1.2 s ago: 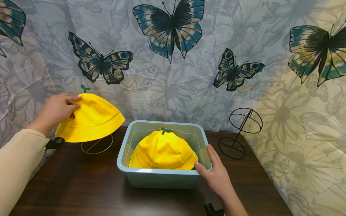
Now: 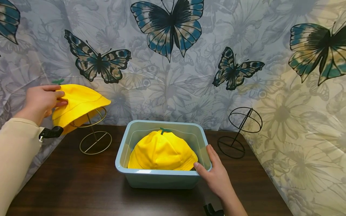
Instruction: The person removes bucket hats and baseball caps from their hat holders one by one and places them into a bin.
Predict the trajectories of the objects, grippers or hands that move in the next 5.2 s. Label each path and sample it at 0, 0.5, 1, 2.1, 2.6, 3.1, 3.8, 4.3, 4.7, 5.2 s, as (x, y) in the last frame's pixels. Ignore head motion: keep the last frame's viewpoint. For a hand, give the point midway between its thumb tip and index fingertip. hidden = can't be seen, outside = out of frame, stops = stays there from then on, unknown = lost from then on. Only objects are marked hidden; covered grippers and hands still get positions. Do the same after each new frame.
yellow bucket hat with green sprout: (77, 106) (66, 99) (58, 94) (120, 98) (148, 116) (163, 133) (163, 137) (163, 142) stops
left hand: (64, 89) (49, 83) (41, 76) (103, 73) (135, 92) (155, 109) (159, 117) (160, 123) (160, 122) (161, 125)

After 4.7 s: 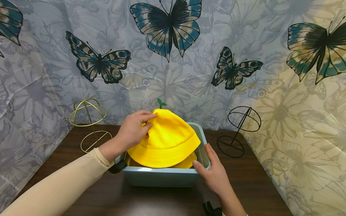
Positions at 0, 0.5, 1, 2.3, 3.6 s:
yellow bucket hat with green sprout: (163, 139) (164, 140) (164, 142) (166, 147) (165, 149)
left hand: (159, 121) (160, 124) (159, 130) (161, 145) unknown

